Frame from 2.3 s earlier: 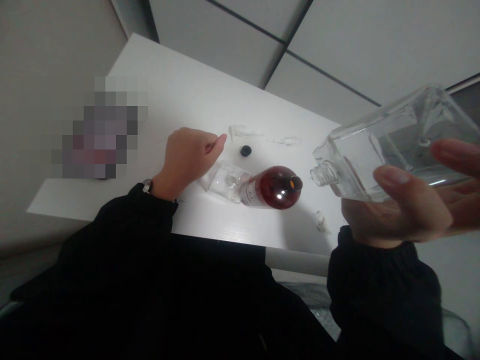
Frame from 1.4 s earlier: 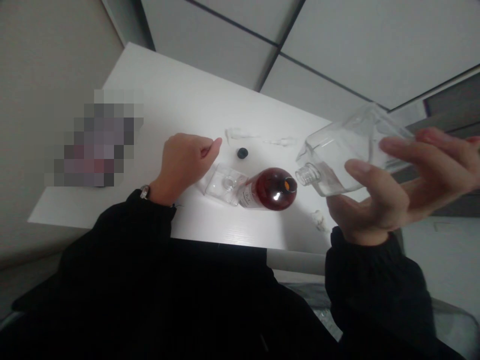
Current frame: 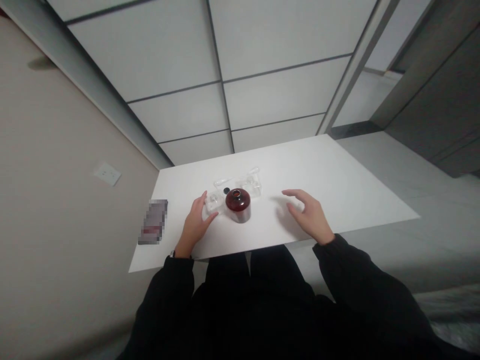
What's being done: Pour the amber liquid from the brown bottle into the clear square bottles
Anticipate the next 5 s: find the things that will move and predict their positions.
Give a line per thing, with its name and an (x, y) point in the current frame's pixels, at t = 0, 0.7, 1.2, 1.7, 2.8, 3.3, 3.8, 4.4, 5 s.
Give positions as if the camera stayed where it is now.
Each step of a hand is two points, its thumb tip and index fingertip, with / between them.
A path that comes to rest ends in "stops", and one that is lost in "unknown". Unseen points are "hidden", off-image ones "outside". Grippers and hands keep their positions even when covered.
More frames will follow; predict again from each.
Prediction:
clear square glass bottle: (215, 201) (215, 201) (215, 201) (215, 201) (219, 204) (223, 206) (229, 209) stops
brown bottle: (239, 204) (238, 203) (241, 205) (240, 206) (248, 212) (259, 212) (256, 203) stops
crumpled white tissue: hidden (280, 203) (254, 207) (254, 199) (284, 186) stops
left hand: (216, 212)/(205, 192) (246, 210)/(233, 187) (246, 214)/(238, 192) (246, 216)/(238, 192) (225, 213)/(214, 193) (229, 217)/(218, 195) (236, 226)/(226, 202) (238, 227)/(228, 203) (239, 232)/(228, 199)
right hand: (291, 204)/(285, 192) (283, 204)/(282, 202) (254, 205)/(249, 205) (261, 196)/(255, 195) (234, 222)/(247, 197) (246, 223)/(259, 198) (254, 213)/(252, 187) (255, 213)/(249, 186) (254, 210)/(245, 186)

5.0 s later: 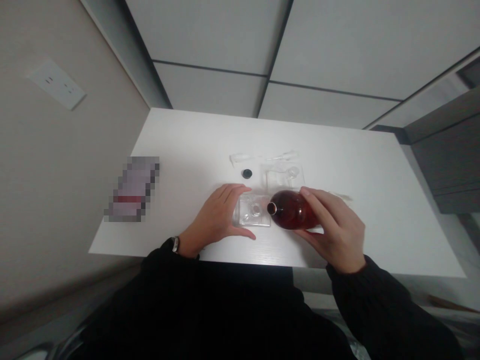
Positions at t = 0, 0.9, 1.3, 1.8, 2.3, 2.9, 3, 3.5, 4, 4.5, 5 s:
left hand: (258, 241)/(252, 190) (216, 188)/(218, 203) (218, 190)/(222, 202) (221, 190)/(222, 208) (223, 190)/(222, 209) (224, 191)/(221, 211) (224, 191)/(221, 211) (224, 190)/(221, 211) (223, 192)/(220, 212) (224, 191)/(213, 214) (223, 192)/(208, 215)
right hand: (289, 218)/(302, 189) (290, 215)/(298, 186) (292, 213)/(296, 185) (295, 212)/(297, 185) (298, 210)/(296, 186) (294, 211)/(296, 185) (294, 211)/(297, 184) (295, 211)/(298, 184) (297, 211)/(299, 184) stops

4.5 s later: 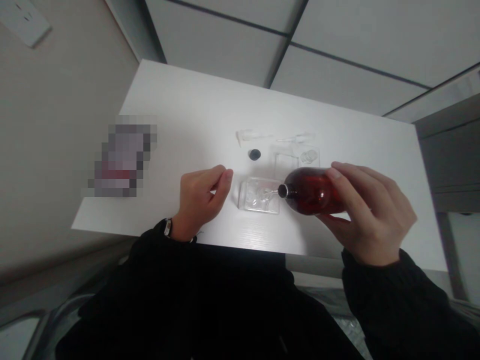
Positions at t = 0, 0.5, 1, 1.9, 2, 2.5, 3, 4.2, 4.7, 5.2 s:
left hand: (231, 171)/(217, 196) (231, 172)/(211, 197) (233, 172)/(211, 198) (233, 173)/(212, 198) (233, 173)/(213, 198) (235, 176)/(220, 193) (231, 197)/(251, 208) (228, 196)/(244, 208) stops

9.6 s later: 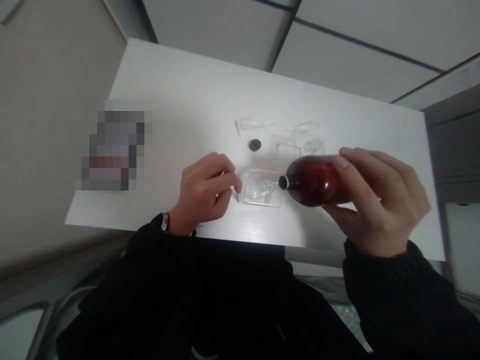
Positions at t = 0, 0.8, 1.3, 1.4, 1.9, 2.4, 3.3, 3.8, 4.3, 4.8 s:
left hand: (221, 181)/(237, 193) (220, 181)/(236, 193) (221, 181)/(236, 193) (221, 181)/(237, 193) (221, 181)/(237, 193) (214, 177)/(229, 188) (213, 174)/(227, 188) (218, 182)/(240, 155) (250, 218)/(253, 159) (249, 209)/(245, 176)

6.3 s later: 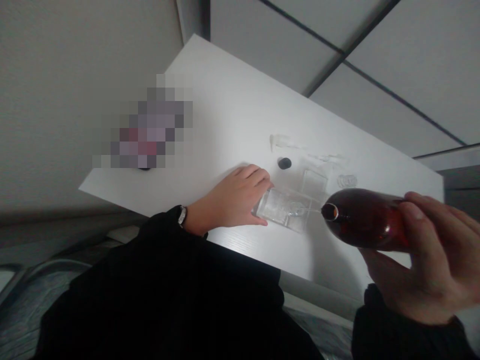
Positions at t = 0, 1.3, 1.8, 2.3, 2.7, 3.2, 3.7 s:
clear square glass bottle: (283, 208) (283, 208) (283, 208) (283, 208) (283, 208) (276, 192) (268, 184)
brown bottle: (369, 220) (373, 219) (374, 218) (367, 218) (398, 230) (418, 305) (420, 321)
left hand: (265, 224)/(269, 191) (267, 222)/(268, 192) (267, 222)/(268, 191) (267, 221)/(267, 191) (265, 228)/(294, 170) (276, 211)/(278, 167) (262, 203)/(269, 163)
right hand: (350, 216)/(405, 210) (368, 219)/(411, 210) (365, 219)/(410, 208) (350, 222)/(399, 205) (345, 232)/(473, 209) (362, 291)/outside (369, 306)/(479, 324)

